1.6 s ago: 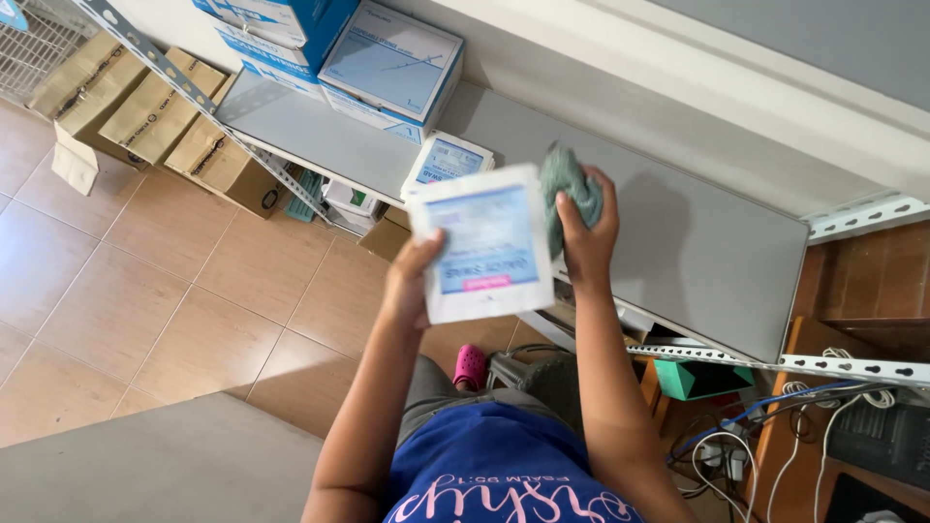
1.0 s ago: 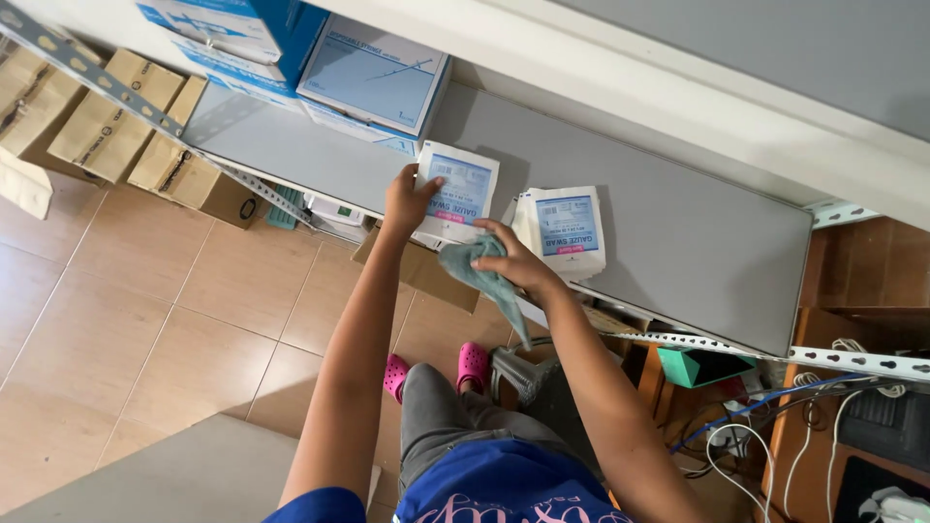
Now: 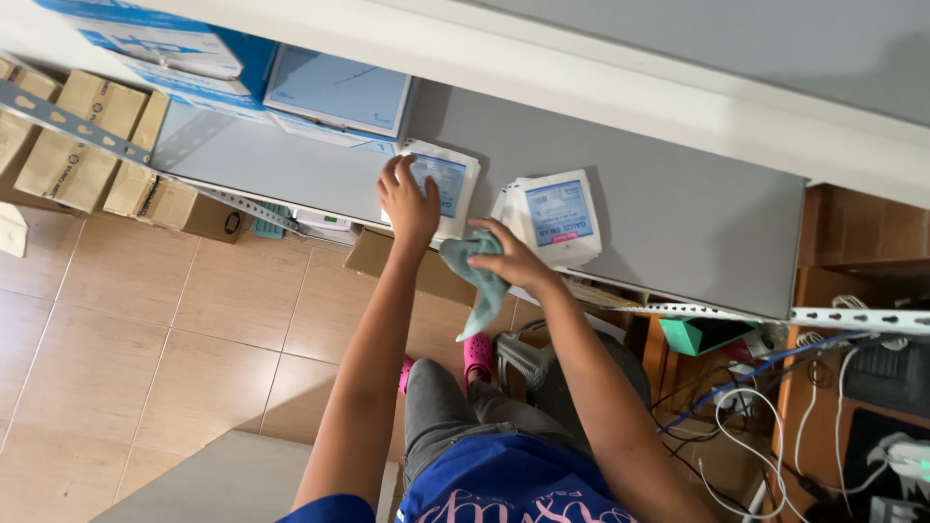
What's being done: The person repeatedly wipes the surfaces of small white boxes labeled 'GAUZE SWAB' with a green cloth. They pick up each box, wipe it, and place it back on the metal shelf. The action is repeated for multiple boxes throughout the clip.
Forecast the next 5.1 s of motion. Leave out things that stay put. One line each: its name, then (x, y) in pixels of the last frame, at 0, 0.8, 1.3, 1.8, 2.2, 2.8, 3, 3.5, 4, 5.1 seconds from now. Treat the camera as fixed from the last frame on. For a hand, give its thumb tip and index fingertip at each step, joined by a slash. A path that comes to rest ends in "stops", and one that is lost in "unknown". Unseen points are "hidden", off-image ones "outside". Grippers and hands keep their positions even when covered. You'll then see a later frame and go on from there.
green cloth: (477, 273) (623, 252) (573, 255) (653, 247) (558, 337) (638, 203) (644, 282) (507, 339) (581, 229) (485, 271)
white gauze swab packet: (436, 186) (461, 225) (461, 225) (461, 225) (461, 225) (461, 225) (461, 225) (461, 225) (461, 225) hidden
white gauze swab packet: (558, 215) (561, 216) (618, 257) (593, 281) (549, 227) (522, 264) (548, 265) (489, 231) (456, 267) (454, 189)
left hand: (431, 182)/(414, 157) (547, 223)/(524, 224) (531, 259)/(574, 258) (587, 295)/(510, 229) (506, 275)/(540, 250) (482, 300)/(480, 275) (551, 294)/(464, 233) (433, 284)/(481, 254) (432, 297)/(427, 274) (438, 191)/(414, 168)
right hand: (459, 261)/(461, 220) (626, 235)/(644, 214) (554, 277)/(570, 234) (670, 242)/(648, 216) (551, 369)/(563, 303) (627, 215)/(659, 169) (662, 238)/(640, 202) (501, 382)/(501, 329) (573, 233)/(597, 192) (472, 248)/(471, 226)

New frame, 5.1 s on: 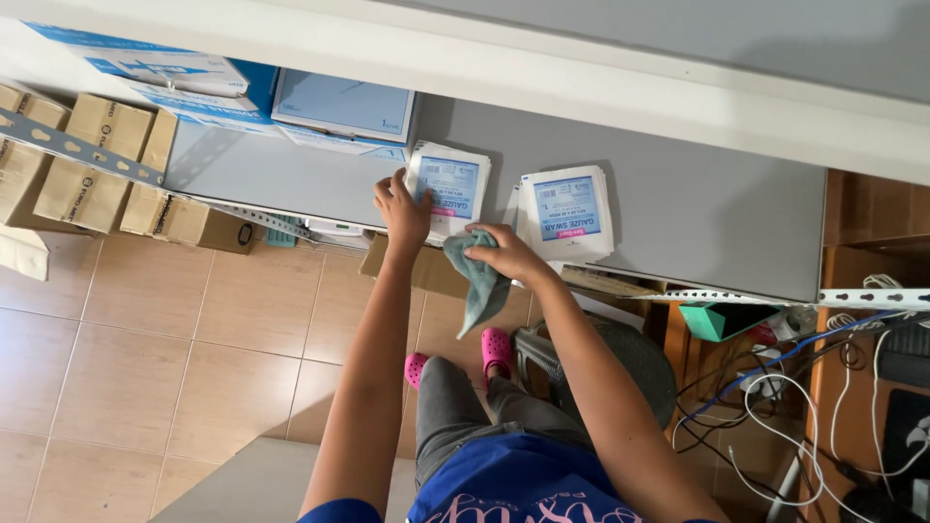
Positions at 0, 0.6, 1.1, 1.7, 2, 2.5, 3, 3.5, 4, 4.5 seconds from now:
green cloth: (480, 273) (455, 280) (548, 269) (621, 261) (629, 241) (643, 234) (542, 298) (600, 202) (557, 341) (546, 259)
white gauze swab packet: (567, 211) (567, 211) (567, 211) (541, 203) (540, 202) (535, 205) (540, 226) (584, 289) (513, 325) (516, 313)
left hand: (429, 194)/(404, 172) (430, 198)/(405, 169) (497, 209)/(483, 184) (541, 216)/(508, 211) (538, 215)/(517, 219) (529, 217)/(511, 222) (537, 271)/(540, 252) (539, 320)/(518, 271) (485, 327)/(554, 297) (501, 358)/(525, 323)
right hand: (464, 251)/(463, 229) (436, 258)/(442, 231) (542, 245)/(539, 208) (637, 233)/(634, 209) (650, 219)/(652, 200) (670, 215)/(676, 201) (535, 326)/(530, 282) (608, 241)/(619, 204) (539, 381)/(548, 328) (532, 263)/(546, 229)

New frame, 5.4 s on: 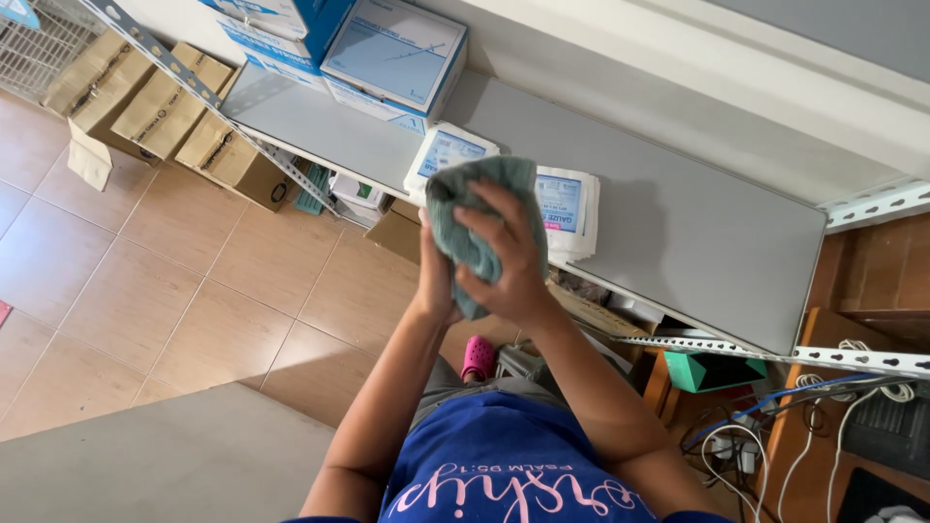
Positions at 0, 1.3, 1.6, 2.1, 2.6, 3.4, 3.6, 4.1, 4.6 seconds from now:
green cloth: (468, 225) (478, 228) (472, 229) (549, 243) (610, 232) (587, 172) (604, 208) (496, 225) (603, 189)
white gauze swab packet: (487, 218) (471, 155) (473, 154) (453, 153) stops
white gauze swab packet: (562, 208) (562, 208) (562, 208) (562, 208) (553, 196) (522, 225) (533, 211) (522, 165) (521, 197)
left hand: (416, 199)/(485, 193) (451, 154)/(431, 136) (452, 161)/(435, 142) (524, 184)/(506, 161) (540, 203)/(523, 202) (507, 221)/(510, 213) (516, 208)/(464, 167) (489, 194)/(541, 192) (487, 211)/(461, 177)
right hand: (452, 259)/(454, 209) (466, 212)/(486, 176) (463, 214)/(473, 181) (544, 234)/(544, 194) (624, 212)/(635, 191) (576, 186)/(599, 144) (593, 187)/(582, 173) (480, 267)/(489, 217) (599, 173)/(614, 151)

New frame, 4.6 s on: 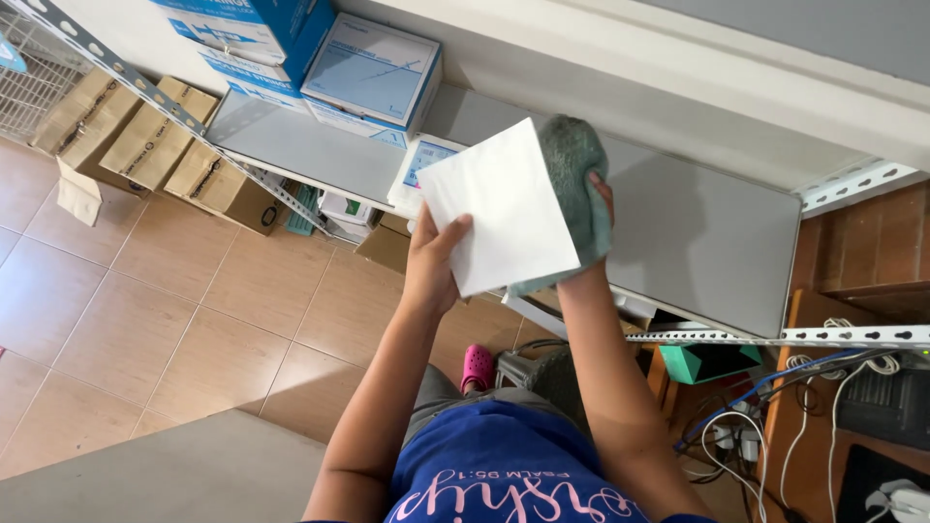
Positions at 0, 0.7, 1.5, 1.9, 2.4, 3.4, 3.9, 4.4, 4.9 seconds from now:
green cloth: (577, 196) (450, 239) (472, 257) (432, 214) (442, 221) (577, 250) (513, 219) (560, 187) (522, 214)
white gauze swab packet: (498, 208) (478, 184) (418, 164) (428, 149) (430, 154) (438, 164) stops
white gauze swab packet: (553, 208) (553, 208) (553, 208) (553, 208) (553, 208) (541, 204) (517, 194) (496, 236) (492, 259)
left hand: (465, 224)/(439, 191) (425, 223)/(475, 182) (407, 160)/(392, 151) (423, 156)/(399, 132) (428, 161)/(398, 147) (532, 208)/(501, 197) (494, 194)/(511, 196) (463, 225)/(470, 219) (488, 221)/(521, 197)
right hand: (571, 181)/(585, 158) (442, 279)/(447, 228) (470, 252)/(456, 216) (423, 203)/(427, 173) (428, 207)/(431, 185) (577, 232)/(581, 205) (500, 228)/(512, 189) (552, 193)/(572, 161) (508, 227)/(538, 187)

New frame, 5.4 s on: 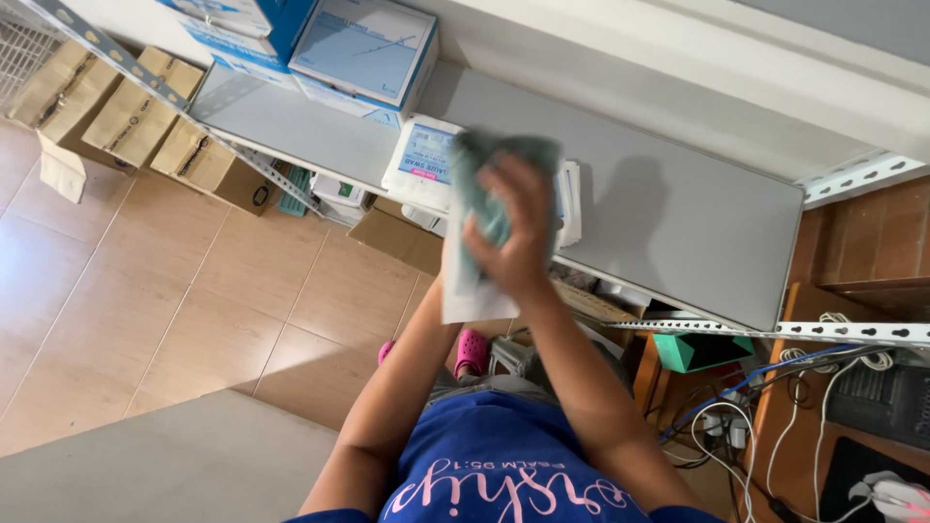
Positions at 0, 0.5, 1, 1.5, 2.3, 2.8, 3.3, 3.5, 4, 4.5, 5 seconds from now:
green cloth: (491, 186) (604, 147) (474, 222) (499, 207) (432, 204) (453, 211) (571, 211) (582, 216) (513, 207) (599, 196) (495, 221)
white gauze swab packet: (480, 261) (520, 254) (464, 271) (415, 180) (441, 147) (436, 146) stops
white gauze swab packet: hidden (530, 176) (530, 176) (530, 176) (530, 176) (530, 176) (532, 176) (532, 177) (532, 178) (515, 208) (509, 155)
left hand: (480, 191)/(520, 163) (490, 210)/(482, 179) (426, 186)/(479, 201) (398, 154)/(389, 165) (419, 114)/(391, 104) (420, 136)/(399, 111) (524, 191)/(492, 173) (519, 188)/(494, 185) (474, 160)/(520, 180) (488, 213)/(472, 187) (460, 171)/(511, 171)
right hand: (467, 219)/(481, 175) (608, 153)/(646, 129) (451, 243)/(454, 207) (500, 191)/(510, 153) (424, 188)/(430, 156) (446, 193)/(450, 158) (574, 193)/(591, 165) (591, 199)/(608, 180) (490, 220)/(501, 178) (610, 182)/(601, 170) (477, 241)/(497, 190)

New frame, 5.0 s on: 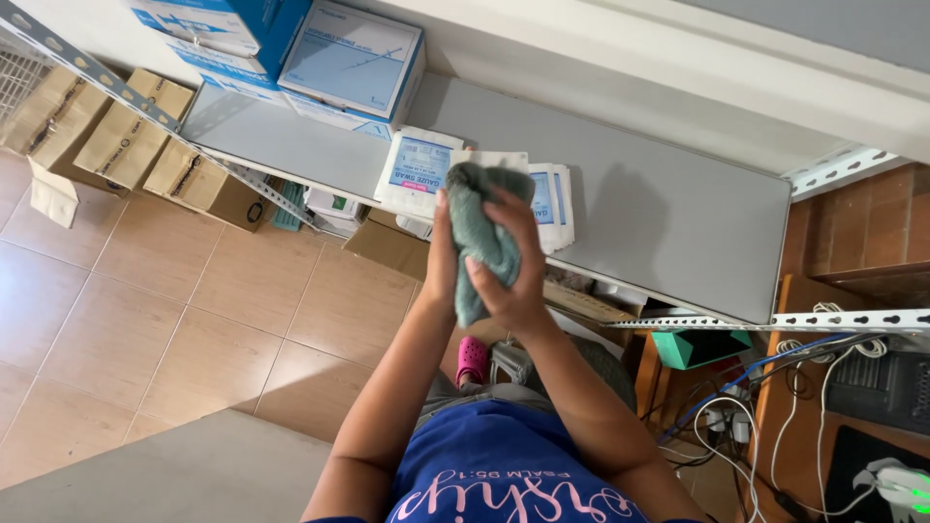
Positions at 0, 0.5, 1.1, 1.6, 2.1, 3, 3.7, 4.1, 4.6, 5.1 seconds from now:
green cloth: (480, 232) (553, 148) (471, 212) (498, 141) (487, 246) (435, 221) (553, 232) (571, 215) (506, 219) (579, 157)
white gauze swab packet: (491, 167) (494, 230) (449, 223) (480, 258) (399, 163) (426, 155) stops
white gauze swab packet: (543, 199) (543, 199) (543, 199) (543, 199) (543, 199) (543, 199) (532, 187) (516, 194) (508, 209) (513, 221)
left hand: (443, 185)/(494, 183) (464, 224)/(464, 206) (427, 173)/(483, 169) (450, 237)/(478, 235) (372, 152)/(367, 154) (415, 147)/(391, 135) (502, 191)/(483, 170) (509, 203)/(484, 200) (446, 167)/(508, 178) (480, 207)/(466, 176)
right hand: (462, 253)/(480, 202) (542, 154)/(572, 119) (455, 236)/(481, 181) (480, 159)/(496, 121) (467, 243)/(457, 195) (413, 198)/(436, 167) (545, 198)/(557, 161) (582, 192)/(596, 179) (469, 239)/(471, 191) (582, 180)/(557, 188)

